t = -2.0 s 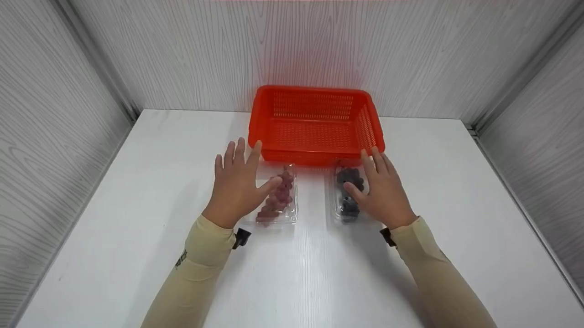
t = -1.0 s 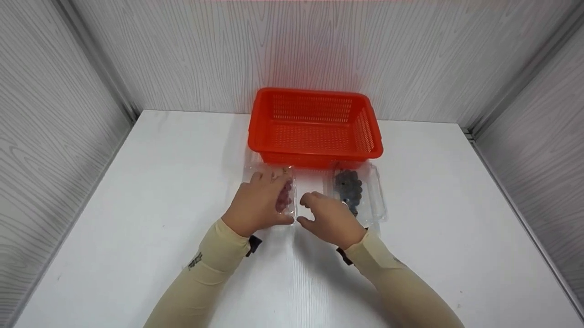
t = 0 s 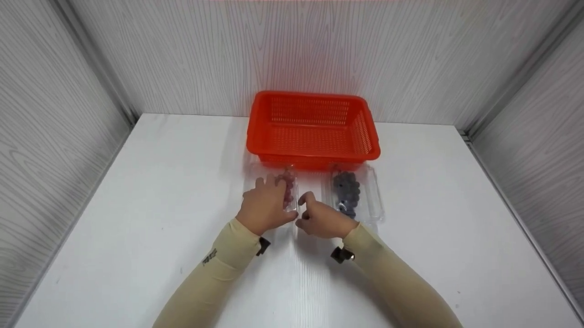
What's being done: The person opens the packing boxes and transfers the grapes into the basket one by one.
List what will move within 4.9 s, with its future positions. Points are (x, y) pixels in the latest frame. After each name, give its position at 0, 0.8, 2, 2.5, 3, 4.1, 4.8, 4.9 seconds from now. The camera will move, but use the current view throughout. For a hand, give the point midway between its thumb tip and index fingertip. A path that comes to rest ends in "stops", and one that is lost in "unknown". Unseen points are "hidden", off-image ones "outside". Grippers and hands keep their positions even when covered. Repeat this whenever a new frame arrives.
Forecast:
left hand: (285, 197) (286, 198) (292, 203) stops

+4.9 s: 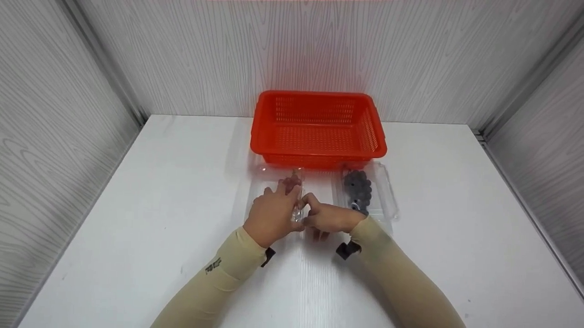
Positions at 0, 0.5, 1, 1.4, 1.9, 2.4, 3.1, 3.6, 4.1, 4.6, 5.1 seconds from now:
left hand: (297, 206) (295, 207) (295, 205) (295, 207) (297, 206) (297, 208) (298, 200) (296, 199) (297, 197) (295, 191) (292, 186)

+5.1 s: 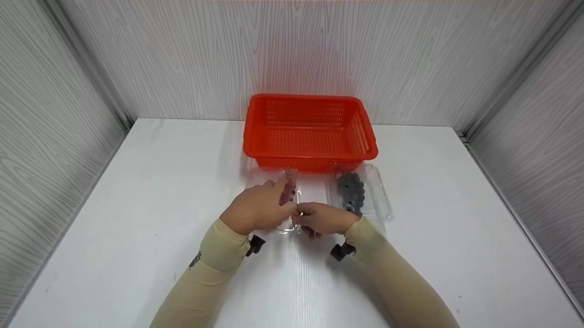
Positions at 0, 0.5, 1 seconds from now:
left hand: (287, 190) (287, 192) (287, 205)

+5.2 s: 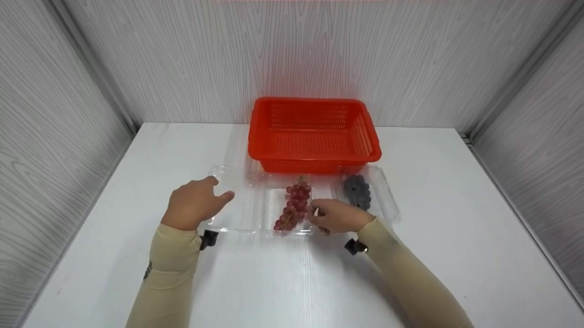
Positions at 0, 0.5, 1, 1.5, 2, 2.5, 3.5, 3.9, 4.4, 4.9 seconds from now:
left hand: (220, 185) (223, 195) (225, 211) (222, 212) (224, 212) (225, 212) (241, 192) (270, 200) (274, 208) (278, 209)
right hand: (307, 217) (307, 218) (307, 218) (307, 218) (307, 218) (312, 219) (310, 223) (304, 205) (291, 203) (294, 206)

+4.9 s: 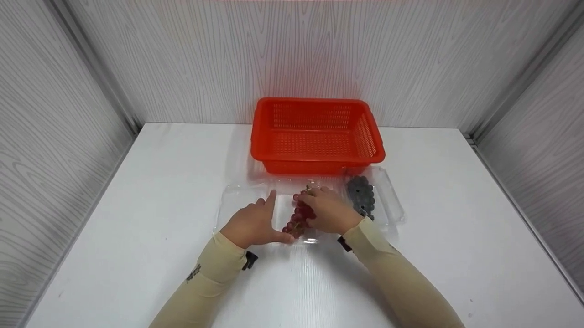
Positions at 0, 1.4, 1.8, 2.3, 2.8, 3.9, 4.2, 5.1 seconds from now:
bunch of red grapes: (301, 213) (301, 211) (300, 211) (298, 211) (296, 208) (297, 207) (298, 204) (302, 200)
right hand: (297, 207) (294, 216) (293, 210) (293, 212) (288, 211) (290, 206) (291, 203) (296, 195)

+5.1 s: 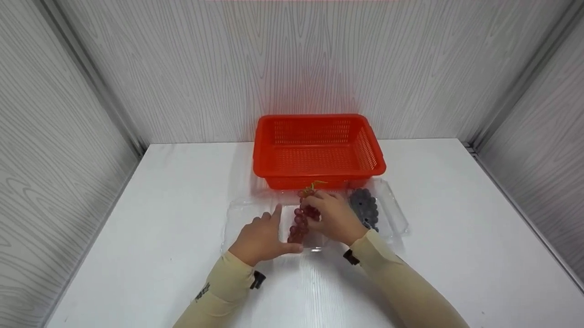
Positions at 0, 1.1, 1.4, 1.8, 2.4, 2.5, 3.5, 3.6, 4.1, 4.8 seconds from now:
bunch of red grapes: (305, 215) (313, 200) (313, 200) (313, 202) (318, 192) (319, 191) (336, 155) (336, 150) (330, 145) (326, 153)
right hand: (299, 211) (308, 197) (308, 197) (308, 199) (314, 190) (316, 189) (335, 149) (333, 145) (328, 135) (318, 150)

